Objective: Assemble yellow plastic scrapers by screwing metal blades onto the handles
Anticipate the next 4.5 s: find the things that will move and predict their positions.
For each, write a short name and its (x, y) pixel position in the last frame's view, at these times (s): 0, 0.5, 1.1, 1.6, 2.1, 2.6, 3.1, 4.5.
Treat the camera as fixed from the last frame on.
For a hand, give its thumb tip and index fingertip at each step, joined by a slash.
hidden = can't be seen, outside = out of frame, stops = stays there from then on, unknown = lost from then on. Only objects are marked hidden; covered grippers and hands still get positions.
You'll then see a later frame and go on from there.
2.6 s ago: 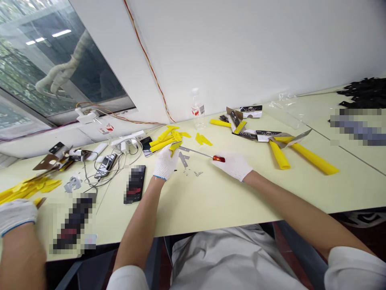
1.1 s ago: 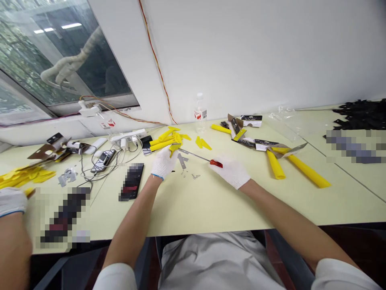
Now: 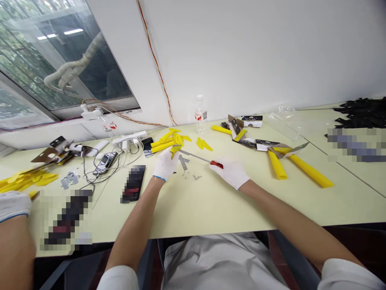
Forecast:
right hand: (211, 165)/(214, 167) (210, 170)/(218, 172) (210, 165)/(215, 170) (209, 165)/(212, 176) (211, 166)/(216, 169) (209, 166)/(215, 176) (209, 170)/(217, 170) unknown

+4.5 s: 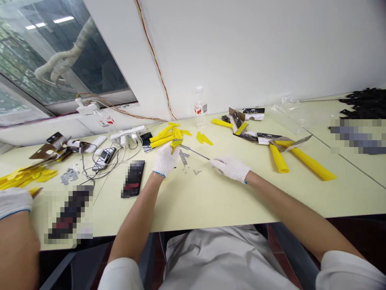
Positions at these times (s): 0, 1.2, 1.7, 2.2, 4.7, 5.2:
red-handled screwdriver: hidden (210, 156) (224, 146) (225, 147) stops

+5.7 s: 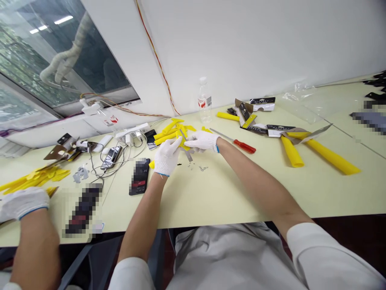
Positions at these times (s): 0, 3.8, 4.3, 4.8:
yellow plastic scraper handle: (181, 140) (186, 144) stops
thin metal scraper blade: (183, 135) (185, 140) (185, 139) (189, 139)
left hand: (178, 147)/(180, 138) (192, 149)/(189, 147) stops

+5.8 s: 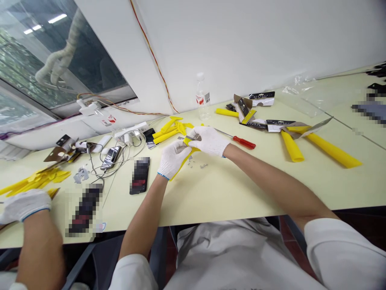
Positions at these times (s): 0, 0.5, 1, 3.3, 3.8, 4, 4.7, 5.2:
red-handled screwdriver: (233, 138) (231, 136) (227, 136) (213, 156) (212, 154) (212, 154) (213, 156) (212, 153)
yellow plastic scraper handle: (188, 143) (182, 141) (178, 140) hidden hidden hidden (175, 139) (175, 140)
thin metal scraper blade: (188, 138) (183, 136) (179, 135) hidden hidden hidden (178, 136) (177, 137)
right hand: (188, 143)/(189, 141) (216, 135)/(230, 131) (224, 140)/(228, 145) (209, 161)/(218, 163) (210, 158)/(211, 157) (211, 159)/(215, 163) (209, 159)/(218, 164) (211, 155)/(214, 159)

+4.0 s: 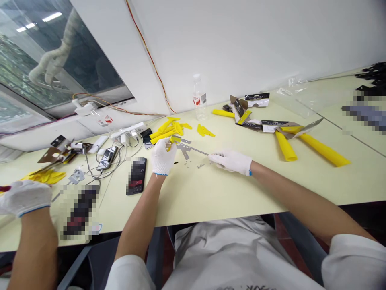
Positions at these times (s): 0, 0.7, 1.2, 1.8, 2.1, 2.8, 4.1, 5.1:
right hand: (207, 160)/(211, 164) (206, 160)/(214, 164) (208, 156)/(210, 160) (207, 161)/(217, 160) (209, 155)/(214, 160) (207, 162)/(216, 160) stops

